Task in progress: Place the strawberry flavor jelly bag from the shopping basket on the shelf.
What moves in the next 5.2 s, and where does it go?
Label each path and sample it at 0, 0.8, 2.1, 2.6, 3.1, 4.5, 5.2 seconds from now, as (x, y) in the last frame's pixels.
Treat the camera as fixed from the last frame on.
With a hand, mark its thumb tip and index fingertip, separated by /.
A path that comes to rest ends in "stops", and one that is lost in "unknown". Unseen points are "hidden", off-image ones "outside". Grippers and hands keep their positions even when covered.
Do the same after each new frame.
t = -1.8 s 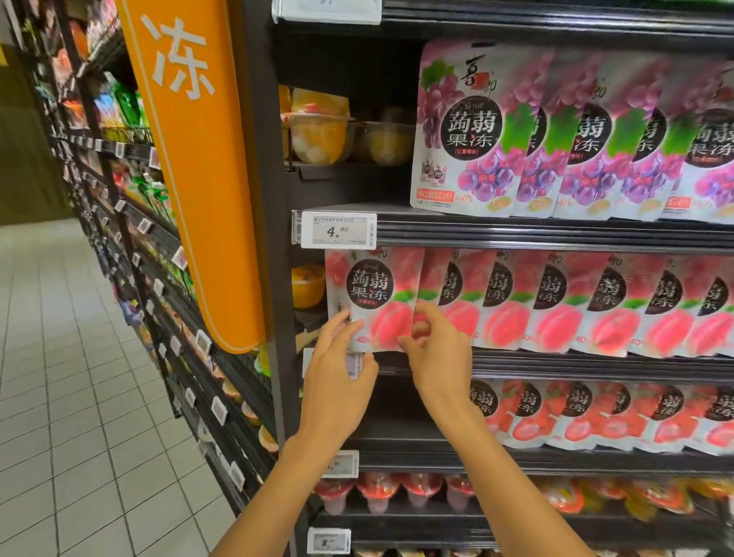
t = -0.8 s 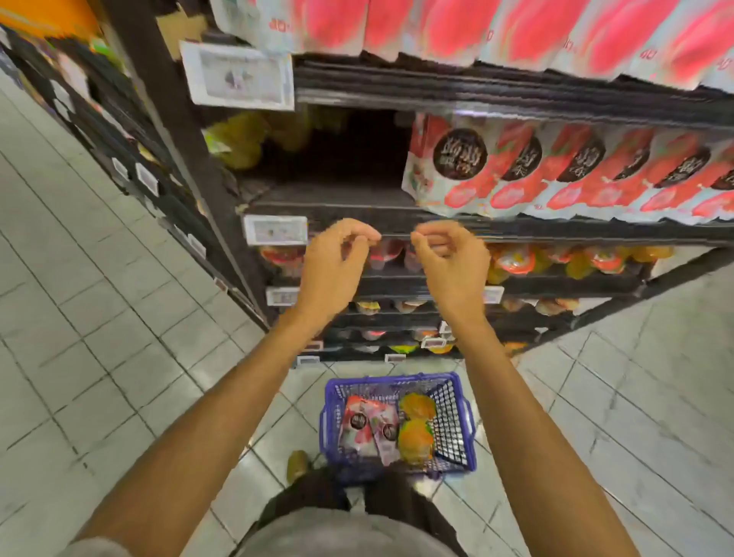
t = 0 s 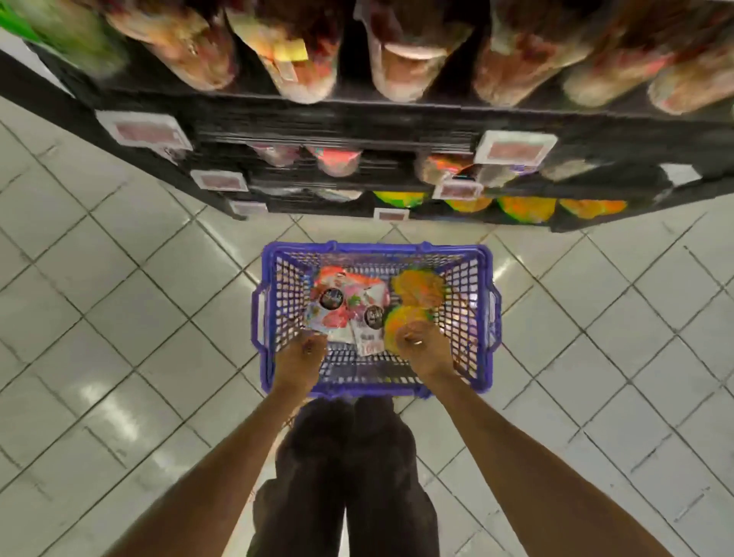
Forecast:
strawberry jelly bag: (330, 303) (327, 305) (334, 300) (202, 112) hidden hidden hidden
strawberry jelly bag: (358, 284) (358, 284) (391, 290) (663, 143) hidden hidden hidden
left hand: (324, 341)/(327, 354) (346, 317)/(315, 306) (336, 321)/(335, 311) (206, 228)/(222, 142) unknown
right hand: (402, 343)/(401, 336) (349, 318)/(374, 313) (379, 299)/(377, 303) (534, 267)/(547, 297) unknown

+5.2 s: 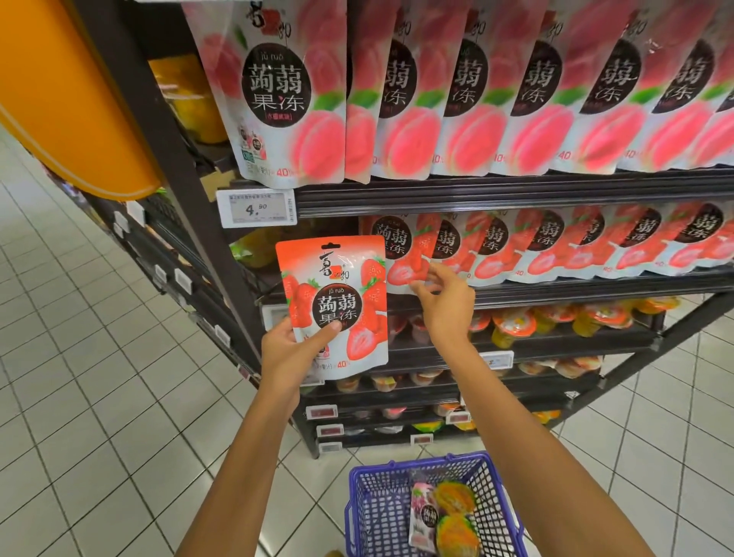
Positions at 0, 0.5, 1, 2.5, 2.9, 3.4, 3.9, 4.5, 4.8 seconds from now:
strawberry jelly bag: (336, 307) (332, 303) (352, 285) (353, 255) stops
grape jelly bag: (424, 516) (424, 516) (424, 516) (424, 516) (424, 516) (424, 516) (424, 516) (426, 513) (433, 502)
left hand: (336, 325)/(324, 312) (334, 322)/(320, 309) (351, 298)/(335, 285) (339, 295)/(339, 272) (356, 312)/(367, 300) (411, 437)/(414, 434) (414, 536)/(420, 535) (423, 525)/(422, 526) (429, 517)/(428, 516)
right hand: (413, 281)/(420, 269) (420, 277)/(424, 261) (376, 296)/(375, 285) (382, 285)/(387, 268) (395, 293)/(397, 284) (479, 448)/(473, 443) (470, 530)/(466, 530) (440, 526)/(442, 523) (442, 508)/(446, 510)

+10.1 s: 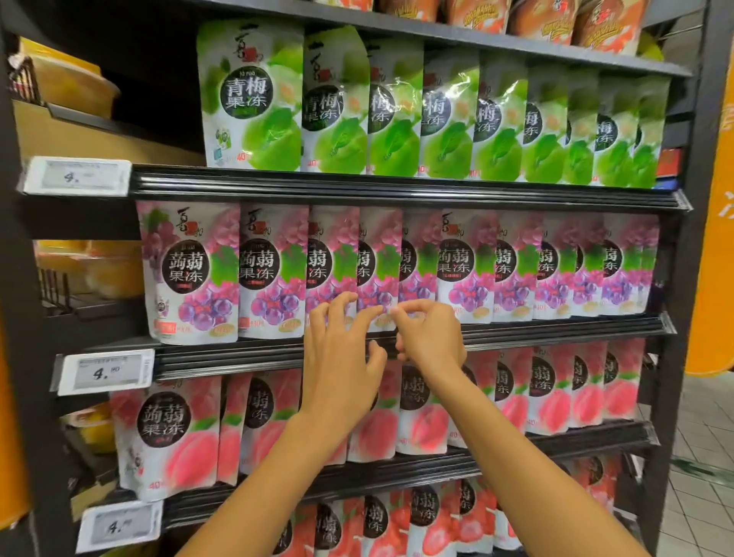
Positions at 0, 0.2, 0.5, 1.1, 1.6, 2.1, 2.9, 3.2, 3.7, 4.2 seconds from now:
left hand: (371, 341)/(377, 304) (382, 341)/(385, 306) (397, 341)/(400, 308) (432, 346)/(437, 310) (440, 348)/(442, 307) (475, 345)/(481, 305) (500, 349)/(505, 318) (495, 355)/(504, 327) (441, 469)/(448, 439) (448, 478)/(454, 440)
right hand: (394, 303)/(393, 315) (420, 297)/(429, 296) (432, 307)/(428, 310) (489, 295)/(490, 298) (500, 301)/(495, 304) (538, 293)/(533, 298) (580, 304)/(574, 300) (591, 308)/(585, 302) (492, 417)/(493, 415) (493, 415)/(496, 416)

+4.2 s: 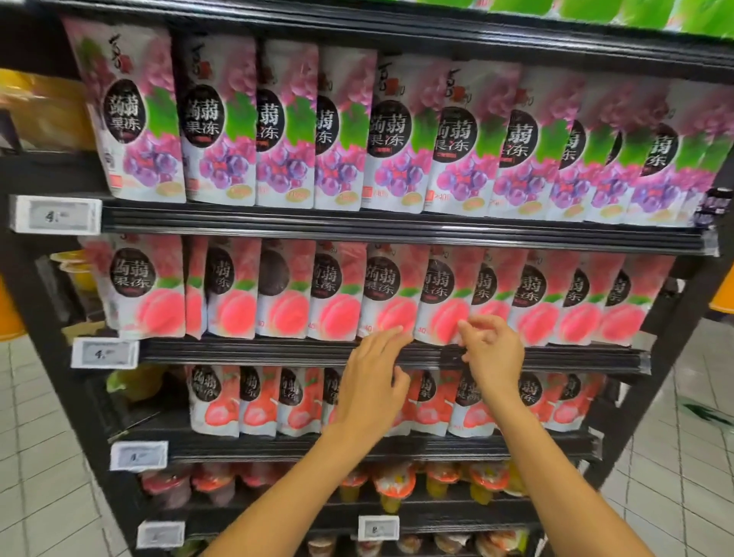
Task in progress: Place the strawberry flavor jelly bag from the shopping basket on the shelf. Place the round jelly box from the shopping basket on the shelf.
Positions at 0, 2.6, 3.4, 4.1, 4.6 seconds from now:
left hand: (397, 365)/(413, 333) outside outside outside outside
right hand: (463, 318)/(468, 319) outside outside outside outside

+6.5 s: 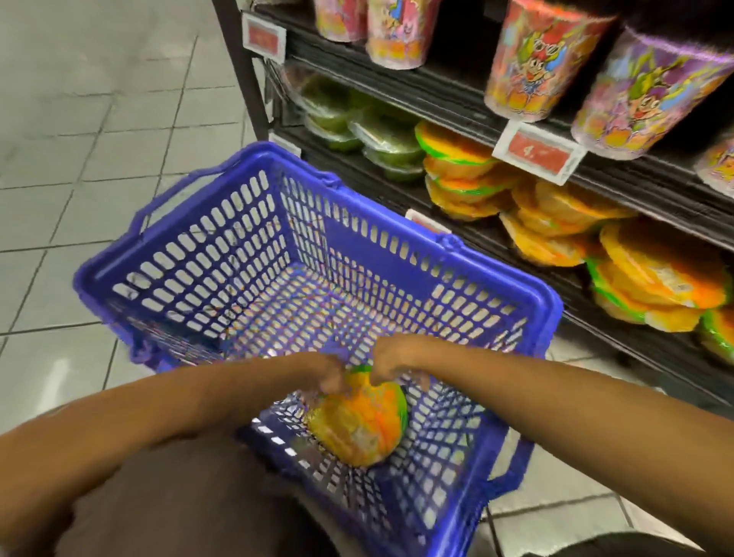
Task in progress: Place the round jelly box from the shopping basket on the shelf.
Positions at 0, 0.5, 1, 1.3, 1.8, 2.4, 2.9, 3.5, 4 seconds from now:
round orange jelly box: hidden (373, 367) (437, 283) (559, 275) (676, 282) (707, 268) (704, 261) (704, 261) hidden

